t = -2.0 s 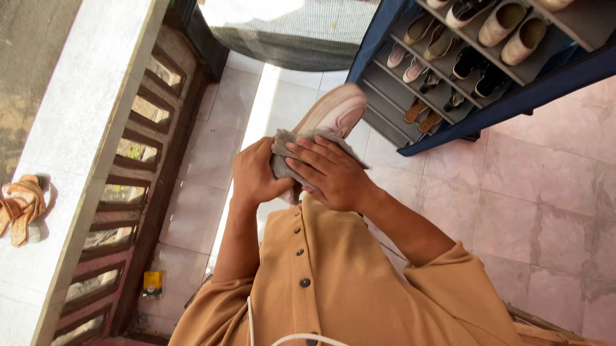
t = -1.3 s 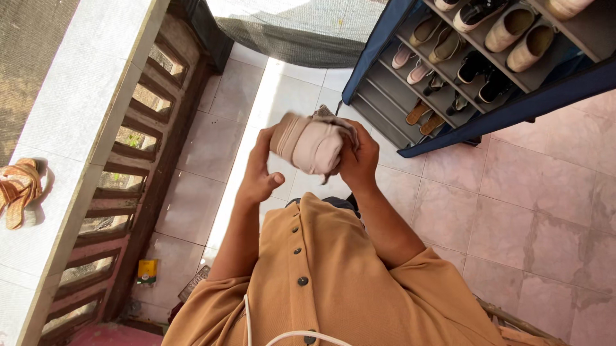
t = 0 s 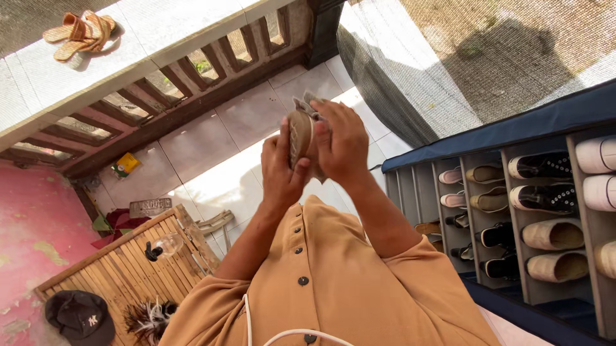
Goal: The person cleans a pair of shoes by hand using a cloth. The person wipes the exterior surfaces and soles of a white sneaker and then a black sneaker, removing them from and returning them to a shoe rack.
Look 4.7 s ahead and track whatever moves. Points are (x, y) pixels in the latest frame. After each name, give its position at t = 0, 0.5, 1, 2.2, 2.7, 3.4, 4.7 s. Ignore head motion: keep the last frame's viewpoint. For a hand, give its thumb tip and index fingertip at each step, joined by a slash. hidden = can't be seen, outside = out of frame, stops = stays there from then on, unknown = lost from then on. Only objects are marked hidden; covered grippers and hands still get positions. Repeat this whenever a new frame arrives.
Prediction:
white sneaker: (301, 139) (304, 119) (302, 118) (250, 107) (264, 113) (326, 151) (339, 178)
purple-grey cloth: (312, 108) (324, 153) (308, 140) (323, 152) (339, 149) hidden (352, 117)
left hand: (309, 161)/(283, 123) (287, 147)/(269, 115) (298, 151)/(282, 120) (213, 137)/(219, 98) (219, 144)/(232, 99) (284, 140)/(308, 118) (347, 186)/(324, 124)
right hand: (320, 122)/(314, 106) (315, 193)/(311, 161) (313, 178)/(309, 140) (327, 179)/(322, 152) (331, 181)/(331, 152) (379, 133)/(356, 101) (377, 144)/(352, 101)

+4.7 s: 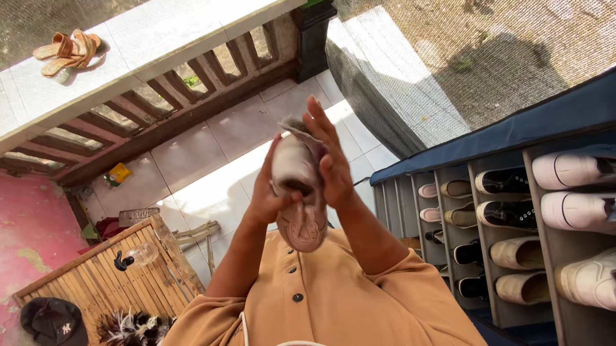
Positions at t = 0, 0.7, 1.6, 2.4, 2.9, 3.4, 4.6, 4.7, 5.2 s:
white sneaker: (299, 190) (245, 156) (203, 141) (226, 165) (309, 233) outside outside outside outside
purple-grey cloth: (300, 133) (310, 178) (271, 165) (301, 204) (315, 223) (449, 315) (574, 337) (559, 332) (524, 329)
left hand: (305, 198)/(285, 136) (233, 155)/(214, 109) (224, 137)/(230, 94) (260, 126)/(277, 110) (252, 129)/(272, 107) (345, 232)/(367, 196) (589, 240)/(565, 217) (613, 226)/(585, 200) outside/(600, 171)
right hand: (324, 159)/(301, 116) (316, 189)/(307, 175) (273, 177)/(273, 152) (287, 219)/(288, 205) (332, 221)/(337, 200) (452, 306)/(467, 303) (578, 336)/(583, 334) (562, 330)/(567, 329) (530, 330)/(528, 333)

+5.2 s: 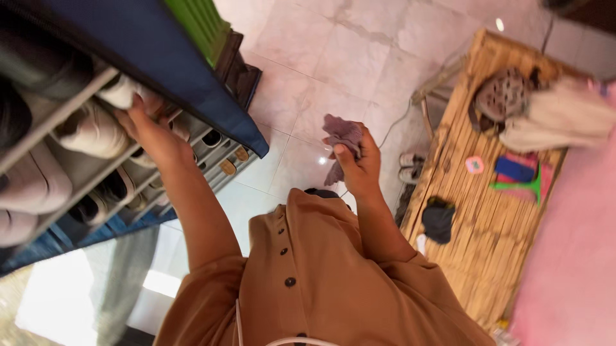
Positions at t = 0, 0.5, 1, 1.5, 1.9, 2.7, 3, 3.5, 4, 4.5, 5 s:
white sneaker: (125, 93) outside stops
purple-grey cloth: (342, 142) (335, 164) (346, 177) (343, 197) (321, 209) (276, 171) (253, 143) (245, 78) (254, 44) outside (202, 150)
black sneaker with white toe cap: (89, 208) (89, 208) (89, 208) (89, 208) (89, 208) (89, 208) (89, 208) (154, 74) (144, 73) (181, 121) (213, 214)
left hand: (131, 99)/(128, 97) (286, 163)/(283, 149) (328, 194)/(332, 177) (328, 192)/(333, 181) (306, 208)/(306, 198) (230, 200)/(226, 192) (220, 173)/(222, 165) (182, 65)/(147, 77) (167, 76)/(154, 86) (229, 158)/(213, 164) (256, 216)/(241, 222)
right hand: (340, 146)/(344, 125) (338, 177)/(336, 168) (356, 188)/(353, 181) (367, 202)/(358, 179) (339, 220)/(328, 191) (285, 158)/(278, 151) (262, 130)/(253, 127) (253, 60)/(247, 61) (255, 21)/(248, 23) (225, 30)/(218, 32) (230, 156)/(207, 152)

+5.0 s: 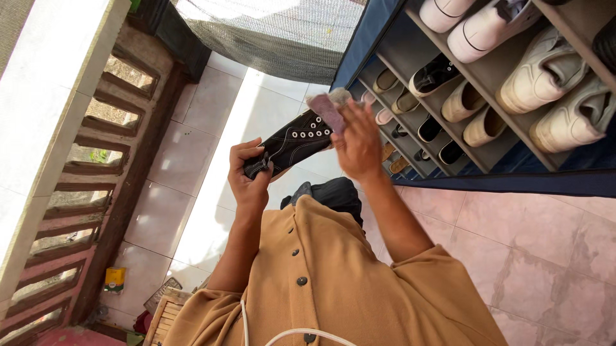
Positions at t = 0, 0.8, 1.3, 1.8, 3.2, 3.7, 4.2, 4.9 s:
purple-grey cloth: (329, 110) (306, 120) (291, 139) (255, 142) (269, 133) (291, 120) (270, 136) (297, 128)
black sneaker with white toe cap: (294, 139) (196, 167) (188, 175) (201, 170) (185, 171) (204, 170) (199, 161) (203, 161)
left hand: (268, 164)/(260, 152) (242, 165)/(236, 162) (244, 166)/(239, 162) (248, 171)/(243, 165) (240, 171)/(235, 167) (244, 175)/(240, 171) (241, 167)/(236, 163) (237, 163)/(230, 159)
right hand: (327, 135)/(326, 114) (310, 148)/(307, 120) (284, 171)/(284, 144) (260, 182)/(257, 160) (278, 165)/(277, 147) (290, 145)/(287, 126) (277, 172)/(273, 141) (309, 154)/(303, 132)

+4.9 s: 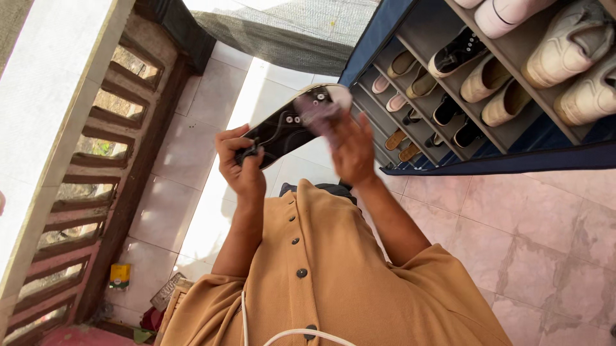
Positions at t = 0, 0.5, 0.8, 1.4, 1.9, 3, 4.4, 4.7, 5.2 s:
purple-grey cloth: (318, 113) (338, 94) (317, 115) (287, 122) (274, 139) (296, 118) (314, 104) (305, 109) (312, 110)
black sneaker with white toe cap: (291, 127) (286, 123) (293, 122) (290, 150) (298, 162) (289, 154) (283, 128) stops
left hand: (259, 151)/(252, 147) (249, 154)/(243, 149) (257, 152)/(250, 148) (259, 163)/(260, 158) (267, 170)/(272, 160) (260, 162)/(262, 154) (245, 148)/(238, 141) (243, 148)/(237, 140) (252, 149)/(245, 139)
right hand: (330, 140)/(324, 118) (339, 130)/(340, 107) (320, 148)/(322, 120) (303, 136)/(301, 108) (299, 173)/(297, 133) (290, 174)/(293, 123) (316, 131)/(319, 103) (318, 138)/(315, 110) (313, 138)/(319, 110)

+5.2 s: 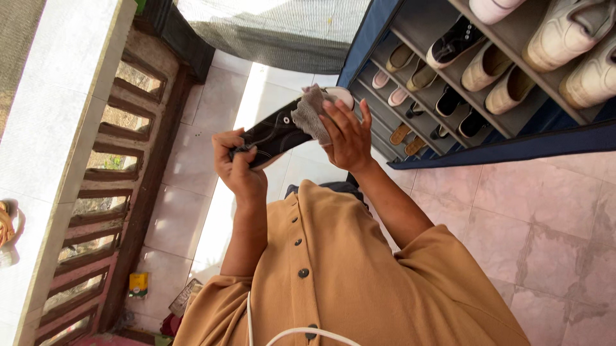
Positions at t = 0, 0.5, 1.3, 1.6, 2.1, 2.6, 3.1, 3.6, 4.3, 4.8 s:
purple-grey cloth: (313, 113) (312, 104) (329, 95) (261, 201) (261, 201) (261, 201) (261, 201) (279, 194) (291, 162) (289, 125)
black sneaker with white toe cap: (284, 130) (286, 128) (323, 139) (295, 129) (222, 163) (197, 252) (215, 243) (211, 242) (237, 207) (244, 186)
left hand: (253, 155)/(245, 146) (257, 155)/(248, 144) (258, 164)/(253, 154) (238, 163)/(232, 153) (192, 213)/(178, 208) (205, 300)/(192, 306) (227, 276)/(220, 281) (220, 280)/(212, 287) (242, 245)/(237, 247) (235, 228)/(233, 225)
right hand: (313, 142)/(318, 114) (318, 131)/(327, 98) (353, 95)/(336, 93) (356, 104)/(347, 104) (320, 119)/(319, 128) (245, 182)/(250, 187) (247, 201)/(252, 196) (273, 206)/(258, 187) (279, 167)/(279, 157) (294, 130)/(291, 122)

